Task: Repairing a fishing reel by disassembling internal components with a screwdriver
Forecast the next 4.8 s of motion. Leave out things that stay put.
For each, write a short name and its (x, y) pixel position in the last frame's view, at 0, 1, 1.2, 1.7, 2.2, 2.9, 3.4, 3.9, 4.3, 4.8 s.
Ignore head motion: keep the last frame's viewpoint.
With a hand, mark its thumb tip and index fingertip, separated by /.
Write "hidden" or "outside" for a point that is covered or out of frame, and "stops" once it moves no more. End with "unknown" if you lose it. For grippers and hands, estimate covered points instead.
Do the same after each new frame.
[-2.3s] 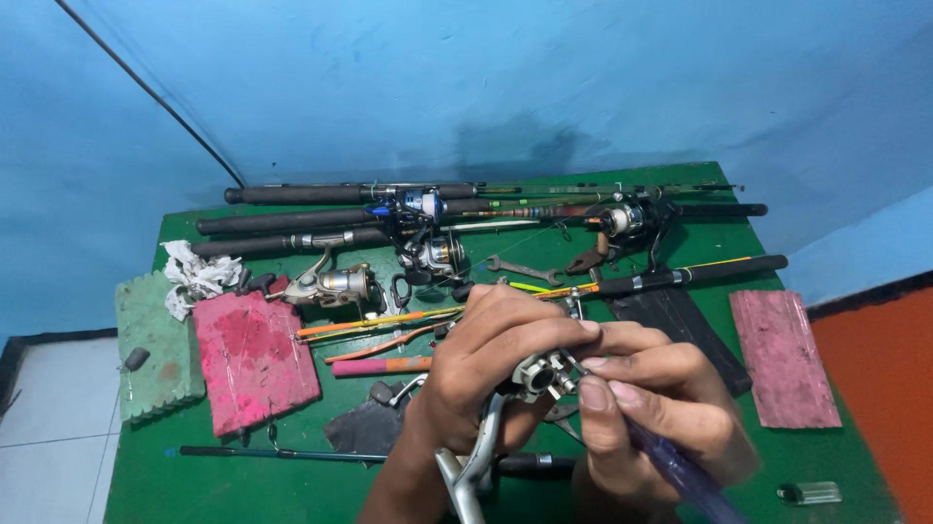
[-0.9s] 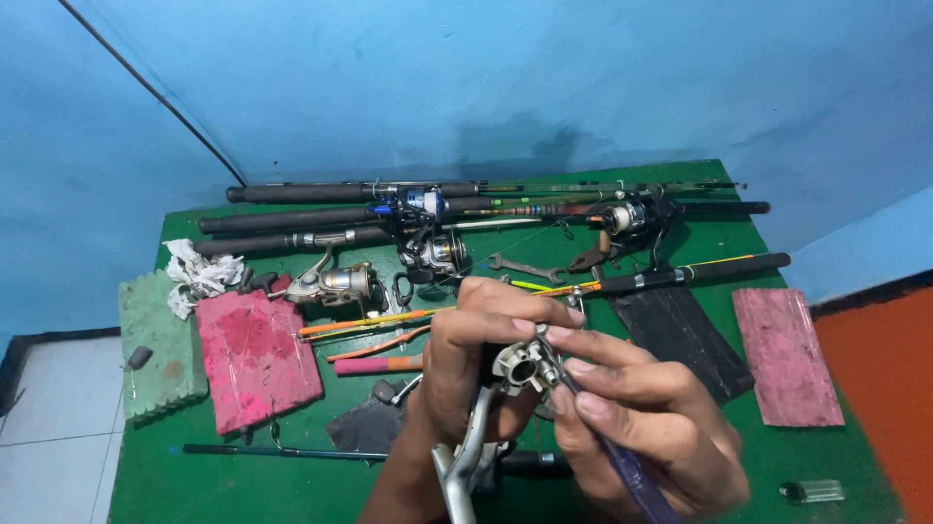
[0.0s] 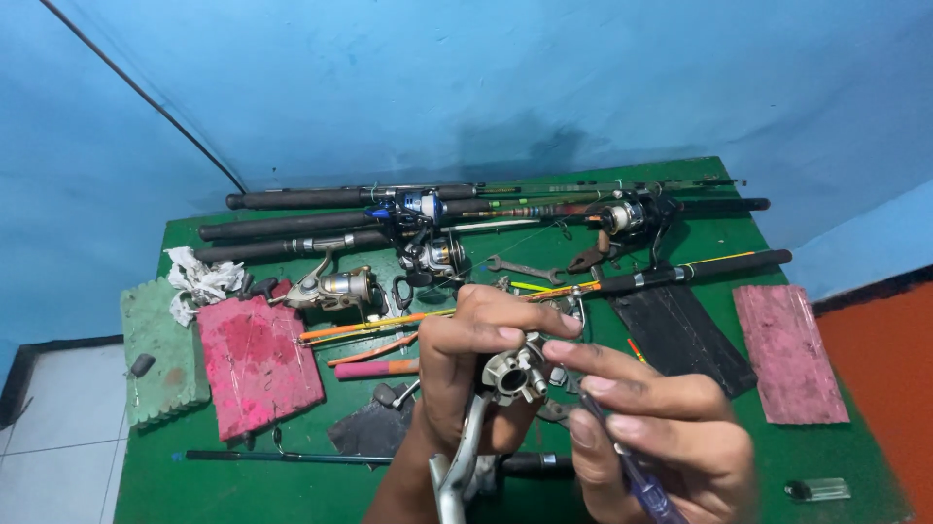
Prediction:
silver fishing reel body: (488, 396) (499, 389) (498, 390) (489, 368) (497, 355) (483, 356) (480, 347) (482, 355) (500, 361) (501, 366)
purple-handled screwdriver: (627, 458) (624, 446) (624, 447) (675, 431) (697, 433) (671, 435) (609, 443) (639, 419) (666, 431) (681, 436)
left hand: (555, 375)/(510, 339) (555, 363)/(512, 332) (557, 366)/(515, 336) (540, 343)/(490, 307) (540, 342)/(513, 301) (536, 357)/(502, 296) (513, 350)/(480, 290) (519, 361)/(494, 306) (540, 364)/(517, 312) (536, 366)/(520, 309)
right hand: (577, 434)/(637, 427) (564, 410)/(596, 405) (564, 409)/(593, 402) (618, 394)/(651, 368) (622, 393)/(667, 373) (578, 405)/(630, 390) (530, 402)/(563, 396) (552, 393)/(592, 380) (587, 400)/(637, 385) (607, 404)/(667, 377)

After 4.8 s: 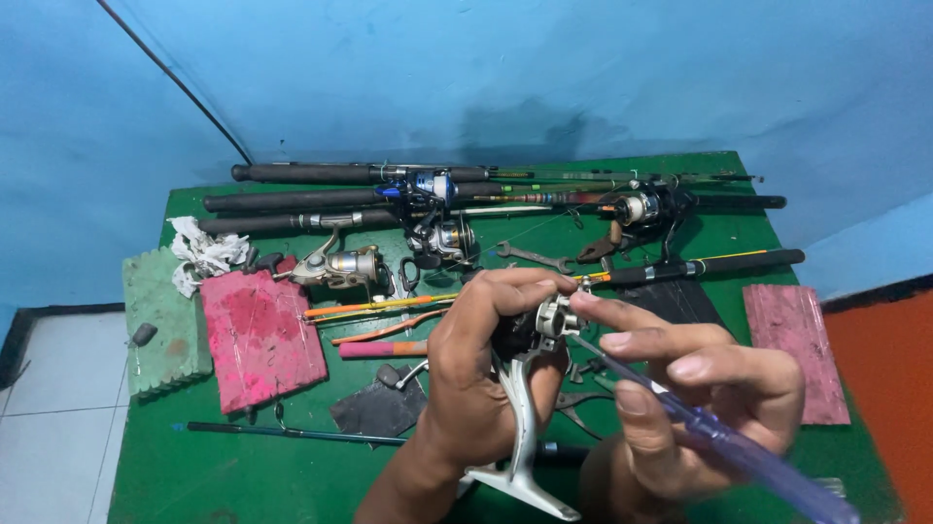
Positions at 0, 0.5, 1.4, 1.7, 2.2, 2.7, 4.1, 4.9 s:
silver fishing reel body: (520, 354) (530, 358) (538, 353) (537, 351) (541, 353) (545, 355) stops
purple-handled screwdriver: (711, 432) (703, 435) (698, 435) (694, 432) stops
left hand: (556, 355)/(544, 296) (564, 357)/(558, 298) (561, 351)/(548, 291) (563, 342)/(546, 285) (571, 347)/(547, 287) stops
right hand: (631, 396)/(699, 371) (607, 399)/(665, 381) (615, 388)/(660, 377) (598, 381)/(657, 370) (601, 386)/(639, 377) (608, 380)/(647, 375) (606, 374)/(646, 372) (614, 373)/(636, 386)

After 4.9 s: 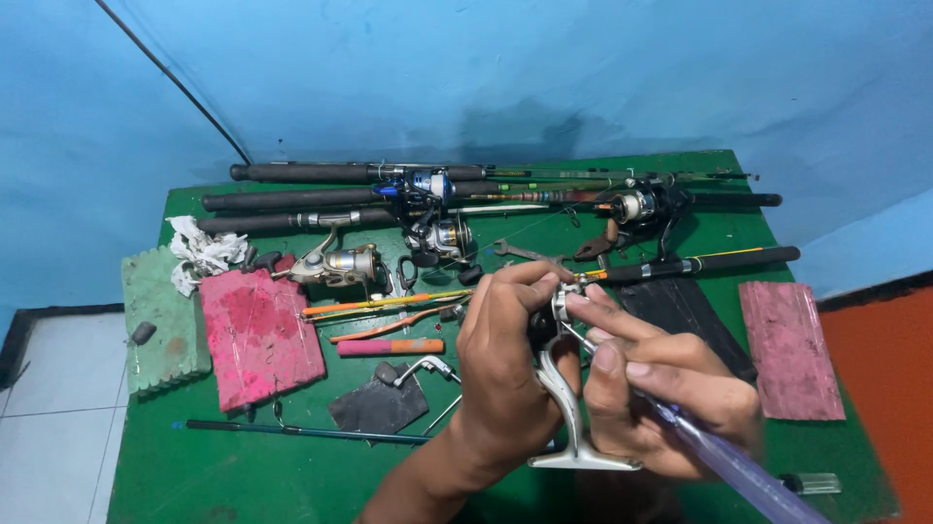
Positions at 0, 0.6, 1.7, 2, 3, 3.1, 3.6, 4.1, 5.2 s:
silver fishing reel body: (550, 346) (541, 348) (549, 361) (531, 343) (527, 344) (526, 339) (514, 321) (521, 326) (520, 341)
purple-handled screwdriver: (688, 429) (683, 425) (864, 417) (853, 429) (823, 360) (831, 361) (742, 413) (706, 430) (693, 438)
left hand: (576, 340)/(555, 284) (570, 339)/(544, 281) (574, 358)/(570, 302) (566, 355)/(552, 278) (545, 391)/(597, 316) (536, 376)/(599, 307) (488, 268)/(563, 274) (496, 271)/(577, 283) (495, 285)/(575, 295)
right hand: (612, 367)/(634, 380) (597, 381)/(625, 370) (831, 341)/(886, 360) (766, 355)/(835, 353) (797, 336)/(805, 312) (769, 334)/(819, 311) (633, 376)/(695, 364) (648, 363)/(690, 389) (601, 401)/(648, 391)

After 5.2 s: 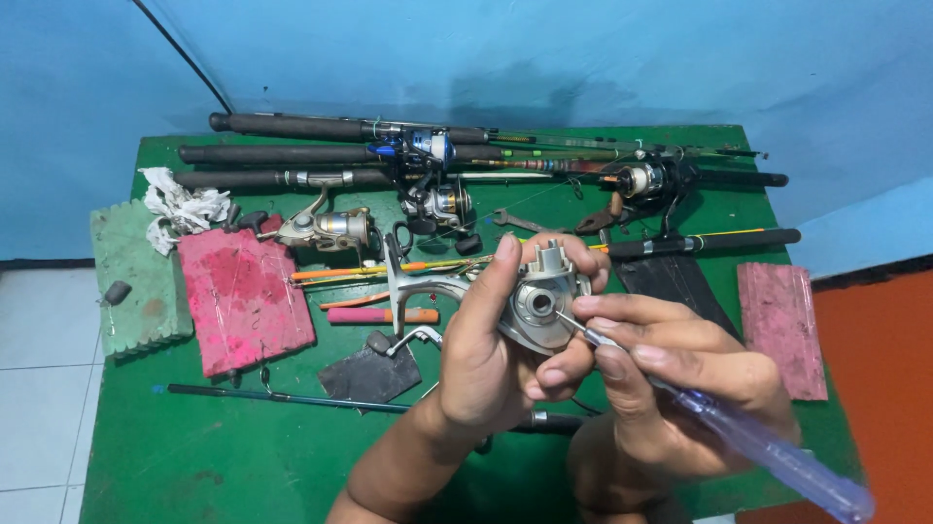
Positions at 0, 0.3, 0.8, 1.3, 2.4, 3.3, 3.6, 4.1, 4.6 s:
silver fishing reel body: (525, 303) (521, 299) (509, 297) (505, 296) (492, 289) (501, 294) (498, 294) (487, 305) (490, 304)
purple-handled screwdriver: (706, 409) (687, 409) (664, 392) (668, 389) (756, 381) (677, 369) (648, 388) stops
left hand: (501, 241)/(588, 256) (495, 241)/(575, 249) (483, 242)/(556, 245) (474, 242)/(551, 244) (459, 236)/(526, 230) (467, 244)/(533, 224) (457, 246)/(522, 223) (450, 256)/(511, 241) (449, 251)/(515, 238)
right hand: (608, 368)/(661, 359) (601, 367)/(629, 350) (574, 352)/(613, 353) (576, 350)/(616, 350) (638, 355)/(711, 323) (581, 348)/(629, 332) (558, 349)/(595, 340) (558, 360)/(598, 357) (556, 356)/(596, 352)

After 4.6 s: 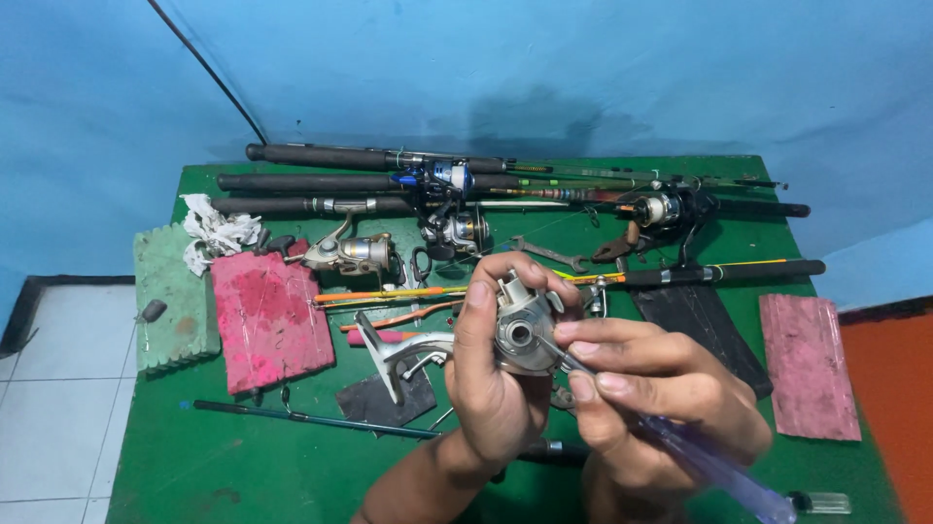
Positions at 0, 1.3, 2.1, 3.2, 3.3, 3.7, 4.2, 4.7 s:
silver fishing reel body: (510, 339) (515, 342) (516, 343) (520, 358) (522, 358) (519, 357) (509, 358) (516, 343)
purple-handled screwdriver: (665, 432) (669, 434) (673, 440) (671, 454) (674, 452) (681, 453) (659, 452) (675, 446)
left hand: (472, 288)/(535, 277) (482, 290)/(545, 280) (482, 297)/(543, 280) (494, 307)/(572, 313) (497, 308)/(575, 315) (493, 309)/(574, 316) (479, 306)/(554, 312) (492, 292)/(561, 301)
right hand: (574, 392)/(613, 390) (579, 400)/(623, 397) (583, 401)/(623, 403) (600, 423)/(647, 415) (599, 414)/(644, 414) (594, 414)/(635, 409) (574, 415)/(608, 412) (583, 394)/(618, 397)

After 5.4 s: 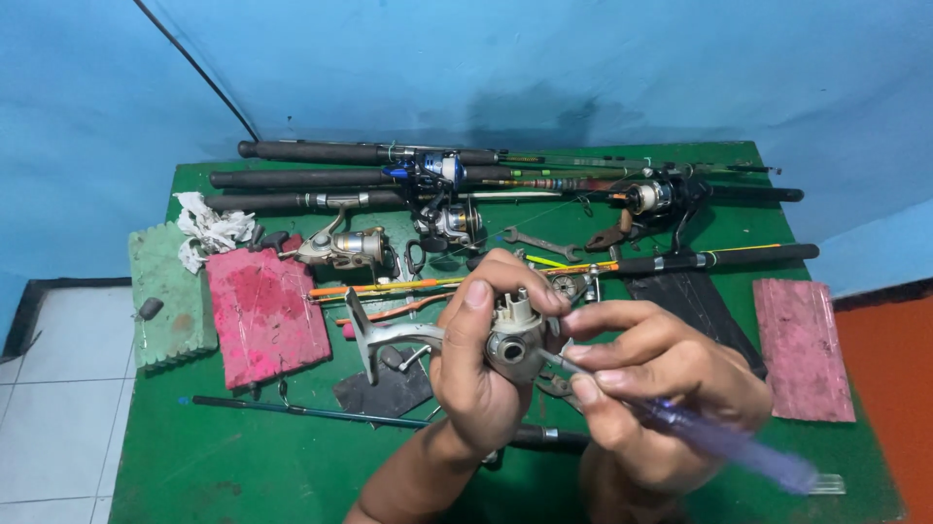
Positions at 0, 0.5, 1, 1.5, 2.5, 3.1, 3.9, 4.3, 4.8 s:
purple-handled screwdriver: (675, 418) (669, 422) (673, 434) (657, 439) (668, 435) (672, 435) (671, 437) (667, 439) (676, 440)
left hand: (477, 292)/(548, 303) (470, 296)/(542, 303) (481, 303)/(549, 305) (472, 298)/(539, 297) (475, 301)/(545, 303) (483, 297)/(552, 299) (477, 303)/(547, 305) (476, 300)/(548, 304) (495, 316)/(561, 310)

